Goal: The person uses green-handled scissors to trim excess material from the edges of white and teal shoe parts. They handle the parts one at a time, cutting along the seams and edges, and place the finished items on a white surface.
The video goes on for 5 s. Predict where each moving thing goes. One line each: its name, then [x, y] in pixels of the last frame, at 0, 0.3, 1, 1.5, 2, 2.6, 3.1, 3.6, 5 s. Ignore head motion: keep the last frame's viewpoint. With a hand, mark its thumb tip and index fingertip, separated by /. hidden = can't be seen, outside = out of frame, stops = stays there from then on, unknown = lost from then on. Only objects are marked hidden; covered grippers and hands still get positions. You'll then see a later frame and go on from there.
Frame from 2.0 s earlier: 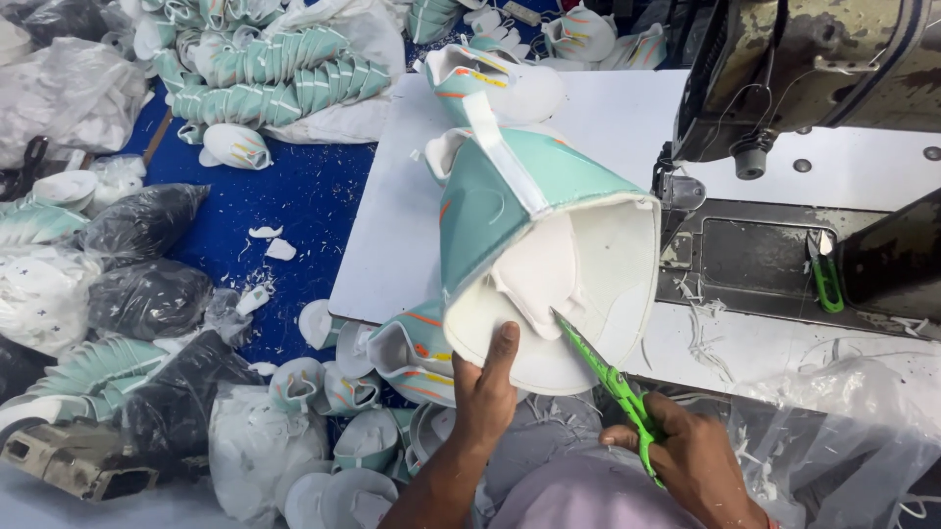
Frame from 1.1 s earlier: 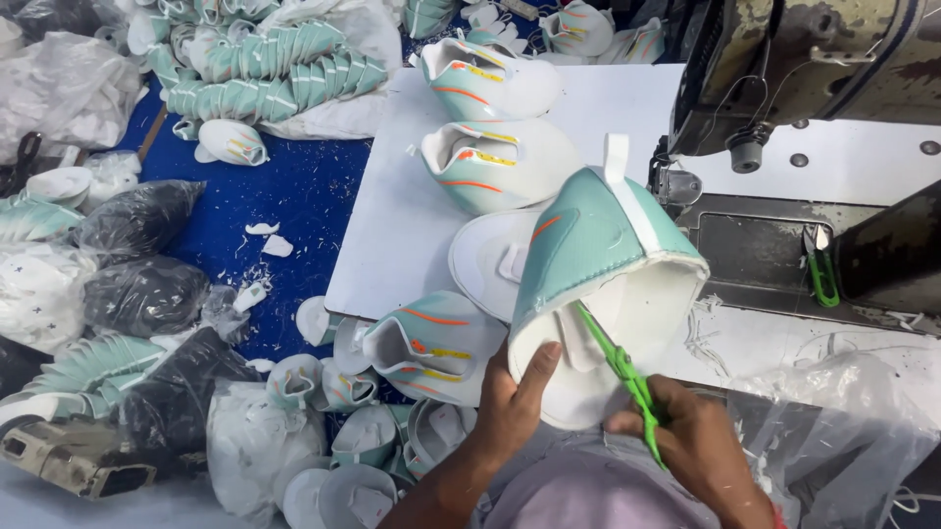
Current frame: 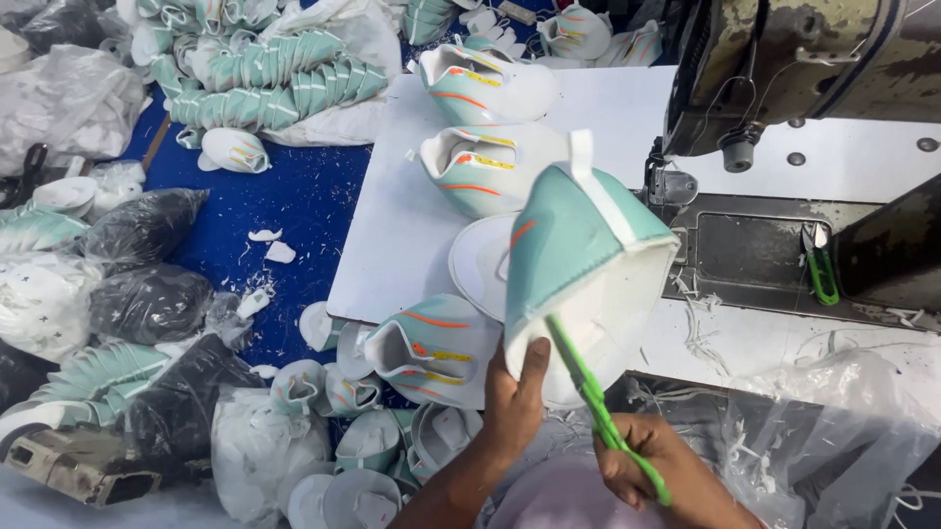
large green-handled scissors: [593, 397] [818, 432] [723, 339] [715, 317] [726, 325] [633, 370] [625, 373] [637, 373] [800, 404]
white and teal shoe upper: [585, 279] [486, 242] [544, 284] [581, 316] [596, 305] [552, 262] [562, 274] [551, 272] [539, 302]
left hand: [540, 342]/[544, 319] [473, 300]/[467, 274] [477, 319]/[481, 288] [506, 346]/[549, 315] [572, 363]/[576, 316] [539, 305]/[529, 268] [540, 315]/[533, 280] [532, 319]/[523, 282] [494, 321]/[487, 288]
right hand: [597, 459]/[617, 473] [702, 429]/[710, 412] [649, 398]/[680, 354] [657, 377]/[662, 333] [664, 373]/[678, 336] [634, 448]/[633, 424] [625, 454]/[640, 444] [620, 437]/[636, 440] [678, 475]/[722, 460]

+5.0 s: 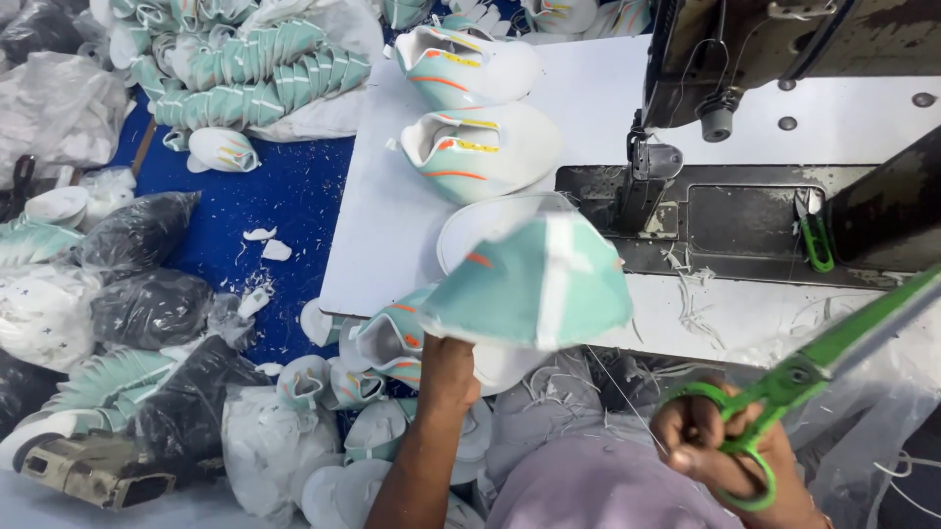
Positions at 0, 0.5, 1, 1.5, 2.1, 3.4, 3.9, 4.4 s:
large green-handled scissors: [791, 384] [642, 400] [631, 391] [617, 394] [632, 351] [609, 336] [671, 359] [610, 361]
white and teal shoe upper: [526, 294] [512, 269] [545, 279] [514, 262] [454, 248] [535, 374] [488, 381] [505, 380]
left hand: [482, 316]/[474, 283] [480, 312]/[482, 276] [493, 336]/[494, 300] [475, 319]/[474, 279] [428, 307]/[428, 269] [511, 306]/[519, 298] [478, 287]/[492, 284] [476, 328]/[486, 319]
right hand: [672, 462]/[716, 444] [646, 475]/[656, 472] [711, 448]/[664, 470] [627, 473]/[648, 467] [613, 389]/[630, 390] [591, 380]/[607, 376] [662, 422]/[679, 409] [602, 416]/[649, 389]

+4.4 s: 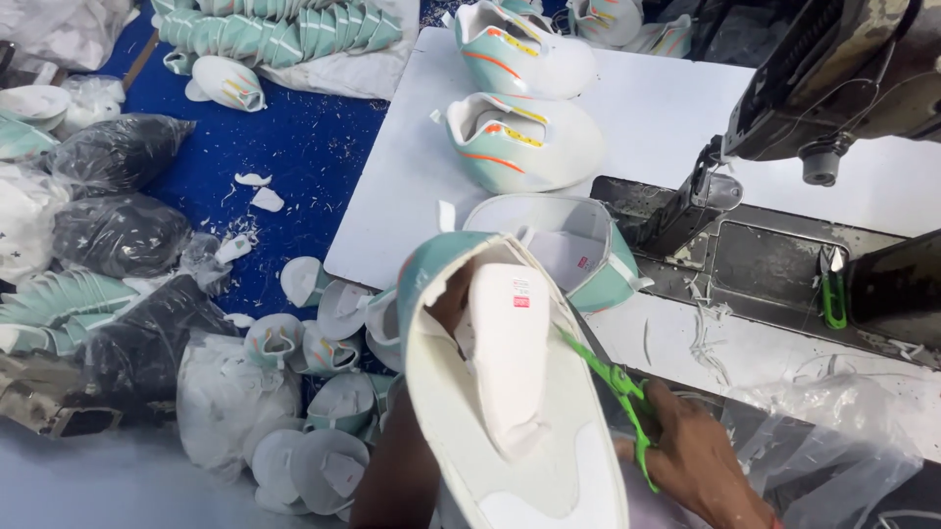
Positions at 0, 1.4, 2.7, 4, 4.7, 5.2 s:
large green-handled scissors: [620, 385] [634, 386] [629, 393] [631, 386] [620, 396] [640, 388]
white and teal shoe upper: [507, 385] [552, 416] [549, 398] [534, 382] [512, 371] [530, 339]
left hand: [486, 327]/[497, 319] [532, 328]/[540, 310] [502, 334]/[520, 312] [545, 364]/[542, 325] [500, 393]/[497, 360] [523, 336]/[515, 298]
right hand: [605, 439]/[654, 420] [611, 434]/[649, 429] [609, 446]/[638, 444] [612, 454]/[632, 431] [601, 455]/[626, 446] [617, 437]/[646, 448]

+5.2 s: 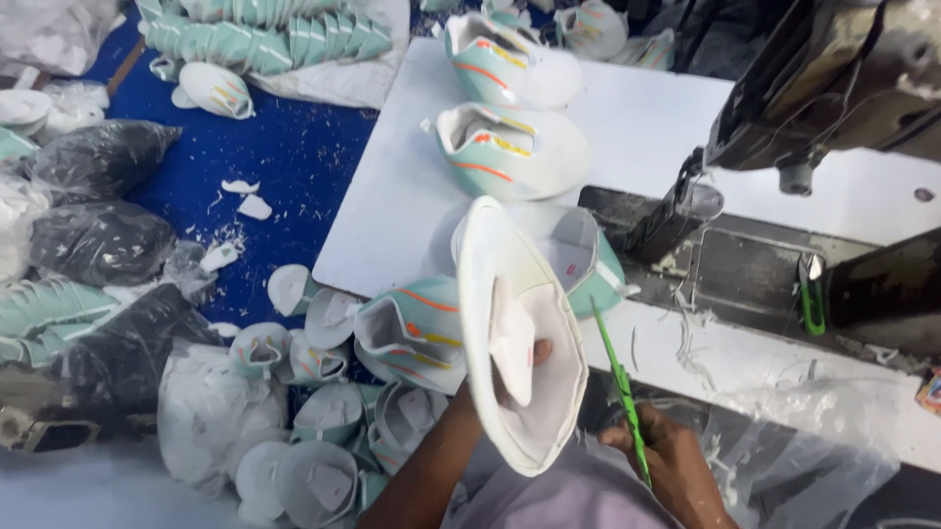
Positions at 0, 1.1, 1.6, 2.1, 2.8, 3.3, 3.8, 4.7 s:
large green-handled scissors: [623, 385] [638, 390] [558, 394] [551, 389] [559, 380] [708, 419] [646, 348] [721, 303]
white and teal shoe upper: [518, 338] [41, 403] [234, 427] [332, 439] stops
white and teal shoe upper: [416, 335] [416, 335] [428, 344] [426, 357] [429, 361] [377, 319] [530, 366] [542, 324]
left hand: [511, 335]/[503, 298] [414, 315]/[423, 283] [414, 326]/[383, 314] [430, 316]/[403, 305] [432, 318]/[406, 309] [385, 290]/[376, 285] [513, 321]/[500, 281] [468, 351]/[478, 322]
right hand: [602, 433]/[629, 444] [622, 434]/[637, 447] [549, 429]/[587, 431] [538, 419]/[579, 423] [552, 419]/[581, 411] [633, 393]/[625, 389] [595, 415]/[595, 371] [615, 358]/[617, 320]

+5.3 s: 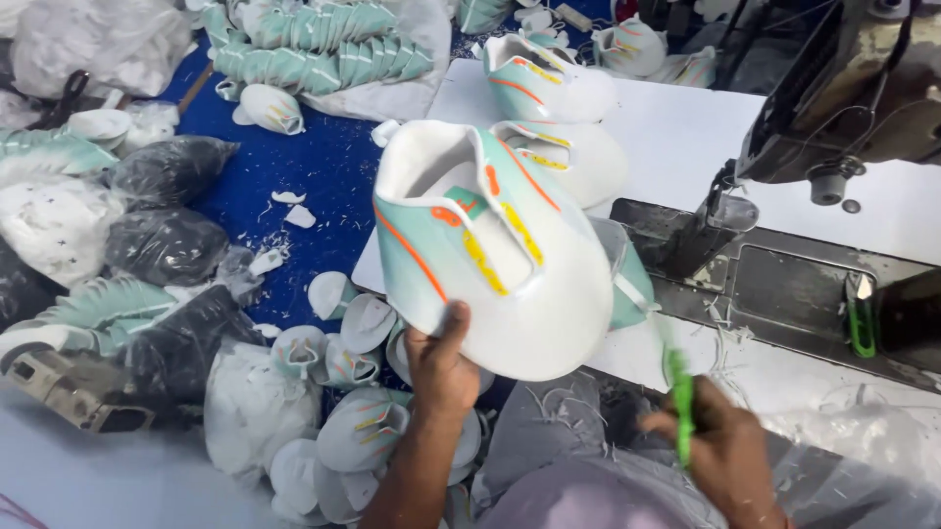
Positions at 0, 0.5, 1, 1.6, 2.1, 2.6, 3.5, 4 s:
large green-handled scissors: [679, 379] [640, 373] [646, 376] [649, 386] [639, 389] [636, 392] [644, 386] [639, 385]
white and teal shoe upper: [494, 253] [529, 270] [529, 276] [536, 271] [545, 267] [551, 275] [560, 297] [554, 296]
left hand: [461, 308]/[453, 272] [514, 342]/[497, 294] [508, 342]/[500, 299] [501, 327]/[498, 285] [516, 320]/[517, 286] [523, 329]/[522, 296] [539, 352]/[542, 326] [538, 354]/[538, 331]
right hand: [659, 408]/[671, 405] [610, 420]/[665, 421] [618, 411]/[678, 422] [629, 423]/[677, 427] [614, 431]/[678, 430] [614, 433]/[667, 440] [653, 452]/[650, 457] [642, 450]/[644, 459]

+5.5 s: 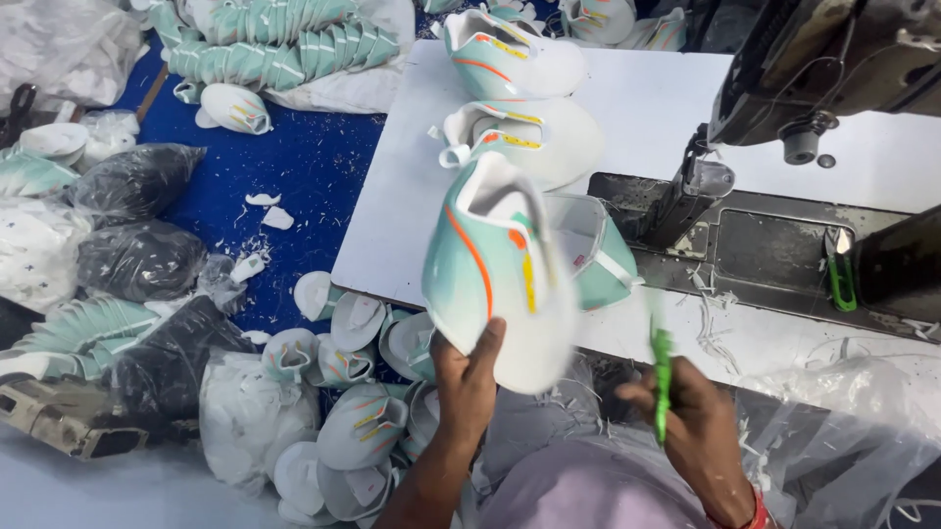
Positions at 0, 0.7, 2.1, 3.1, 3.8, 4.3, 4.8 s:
large green-handled scissors: [662, 360] [744, 327] [633, 400] [617, 378] [654, 376] [650, 408] [652, 414]
white and teal shoe upper: [498, 273] [594, 327] [480, 296] [503, 297] [527, 347] [509, 359] [497, 351]
left hand: [497, 325]/[497, 306] [512, 348]/[515, 310] [483, 306]/[465, 281] [482, 347]/[467, 320] [455, 270]/[531, 274] [430, 324]/[475, 341] [417, 312]/[453, 335]
right hand: [618, 403]/[637, 403] [699, 402]/[668, 332] [631, 463]/[642, 434] [593, 435]/[636, 426] [622, 429]/[658, 407] [632, 466]/[681, 431] [643, 475]/[678, 449]

